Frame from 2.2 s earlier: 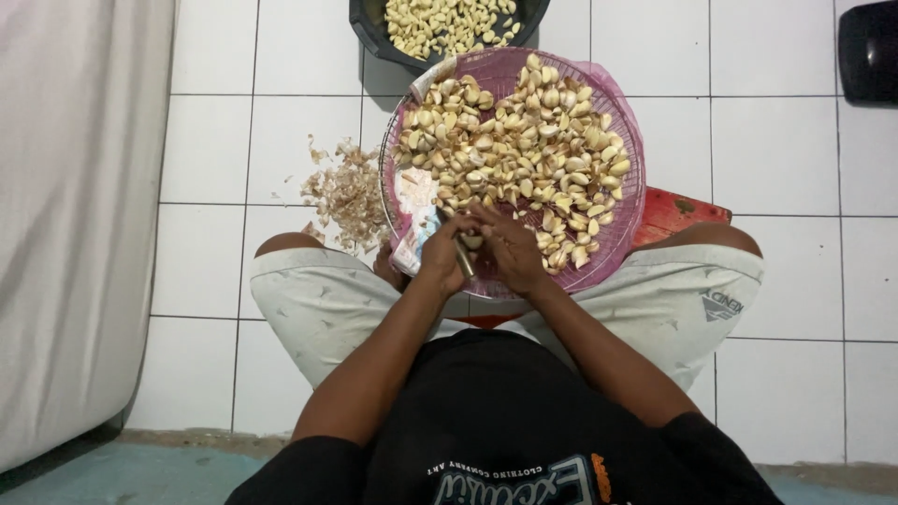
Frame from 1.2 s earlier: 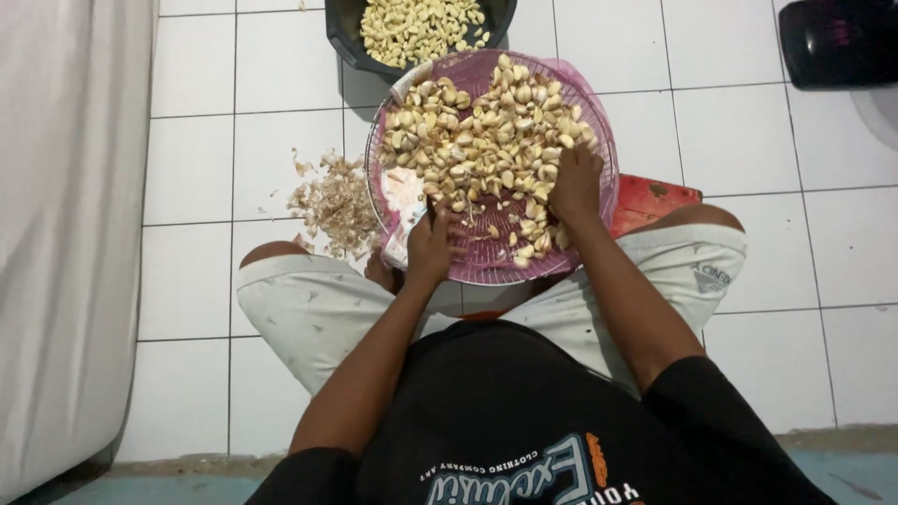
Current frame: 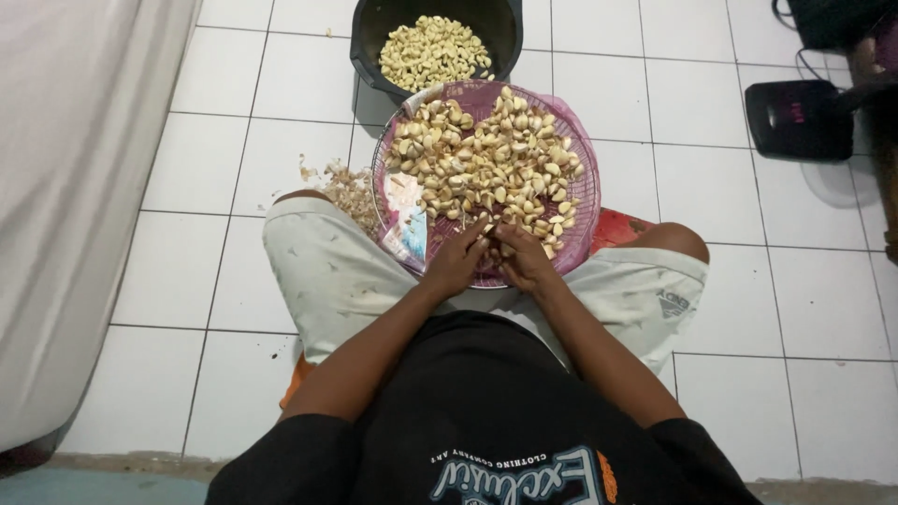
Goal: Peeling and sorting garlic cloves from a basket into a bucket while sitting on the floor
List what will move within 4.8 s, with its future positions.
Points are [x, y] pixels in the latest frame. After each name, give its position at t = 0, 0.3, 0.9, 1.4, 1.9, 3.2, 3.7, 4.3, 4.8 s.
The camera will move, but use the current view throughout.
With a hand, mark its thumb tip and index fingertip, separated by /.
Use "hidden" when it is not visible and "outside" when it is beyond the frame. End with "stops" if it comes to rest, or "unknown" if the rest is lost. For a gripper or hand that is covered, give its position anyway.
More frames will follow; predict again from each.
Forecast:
left hand: [483, 244]/[488, 220] [485, 245]/[491, 218] [488, 251]/[482, 210] [475, 236]/[483, 213] [491, 248]/[501, 230] [484, 242]/[487, 215] [478, 236]/[472, 210] [474, 236]/[483, 215] [489, 239]/[483, 212]
right hand: [497, 230]/[498, 229] [501, 222]/[504, 225] [506, 227]/[504, 204] [528, 208]/[493, 206] [538, 201]/[492, 204] [495, 222]/[489, 214] [491, 221]/[492, 223] [493, 217]/[488, 212] [538, 190]/[495, 200]

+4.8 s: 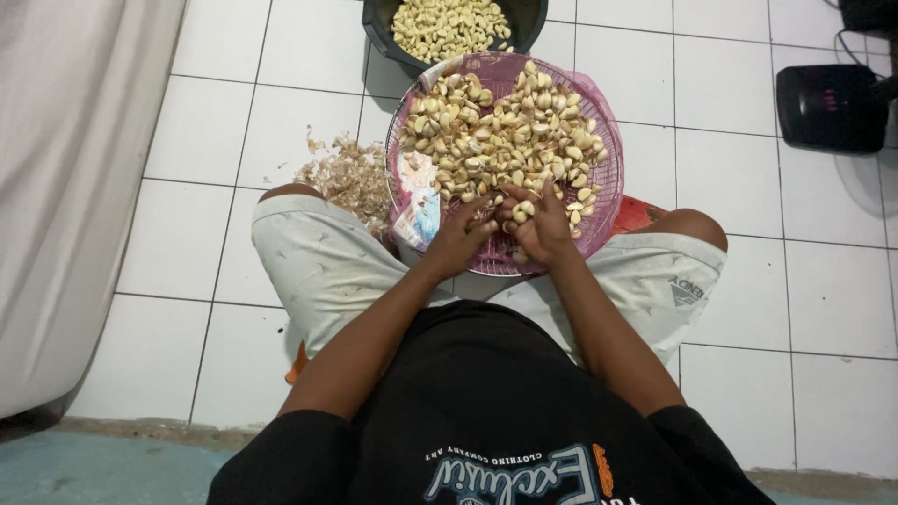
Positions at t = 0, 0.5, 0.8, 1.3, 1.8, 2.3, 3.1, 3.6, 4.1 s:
small green-handled knife: [477, 219] [484, 228] [474, 219] [461, 211] [478, 222] [456, 207] [480, 224] stops
handful of garlic cloves: [521, 210] [509, 221] [502, 209] [503, 212] [503, 214] [530, 211] [504, 217] stops
left hand: [500, 227]/[495, 198] [496, 233]/[504, 213] [483, 220]/[492, 201] [469, 211]/[472, 188] [496, 228]/[500, 199] [465, 206]/[464, 190] [490, 233]/[498, 205] stops
right hand: [553, 177]/[508, 185] [547, 185]/[491, 185] [499, 214]/[495, 186] [512, 198]/[494, 191] [511, 200]/[506, 201] [536, 181]/[534, 189] [506, 205]/[503, 202] stops

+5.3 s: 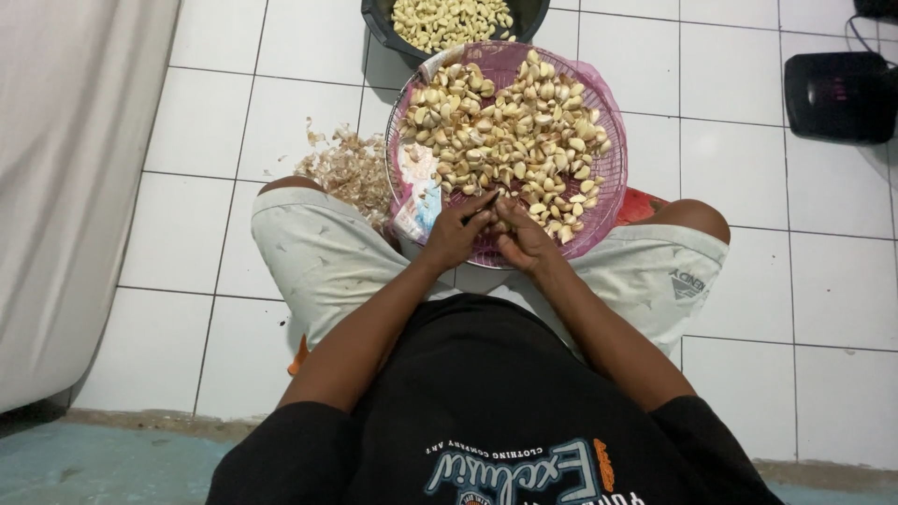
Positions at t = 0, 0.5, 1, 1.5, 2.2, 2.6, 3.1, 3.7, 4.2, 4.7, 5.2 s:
small green-handled knife: [476, 213] [474, 214] [471, 211] [481, 216] [402, 191] [401, 187] [479, 213] [465, 234] [462, 232] [474, 236] [473, 237]
handful of garlic cloves: [501, 217] [501, 212] [504, 214] [518, 213] [523, 210] [514, 208] [503, 207] stops
left hand: [488, 215]/[496, 194] [485, 213]/[490, 194] [479, 207]/[487, 188] [494, 223]/[500, 198] [382, 154]/[379, 145] [393, 160]/[394, 155] [497, 222]/[499, 190] [477, 208]/[487, 192] [470, 202]/[476, 185] [486, 219]/[490, 199] [484, 219]/[490, 203]
right hand: [498, 205]/[501, 202] [501, 207]/[503, 194] [507, 203]/[508, 193] [499, 216]/[507, 198] [523, 192]/[525, 190] [502, 215]/[497, 207] [504, 202]/[502, 196] [496, 204]/[500, 189] [507, 198]/[505, 186] stops

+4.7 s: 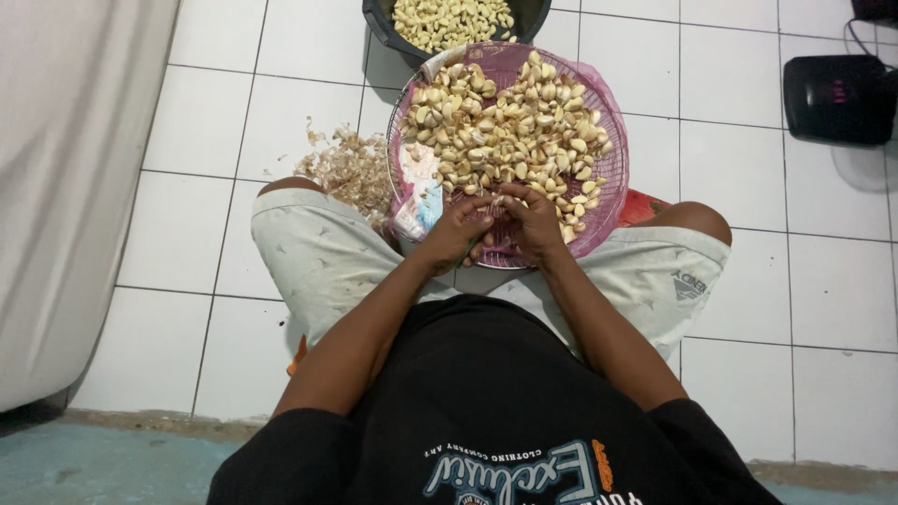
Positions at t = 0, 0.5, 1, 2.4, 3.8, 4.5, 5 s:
small green-handled knife: [474, 234] [473, 236] [450, 222] [485, 206] [473, 208] stops
left hand: [487, 217]/[490, 198] [485, 217]/[491, 202] [455, 185]/[457, 169] [497, 209]/[497, 186] [490, 205]/[494, 186] [495, 205]/[486, 207] [489, 206]/[486, 197]
right hand: [506, 201]/[505, 187] [507, 202]/[509, 184] [508, 202]/[501, 189] [506, 198]/[501, 184] [496, 204]/[504, 182] [503, 192]/[500, 188] [530, 183]/[506, 183]

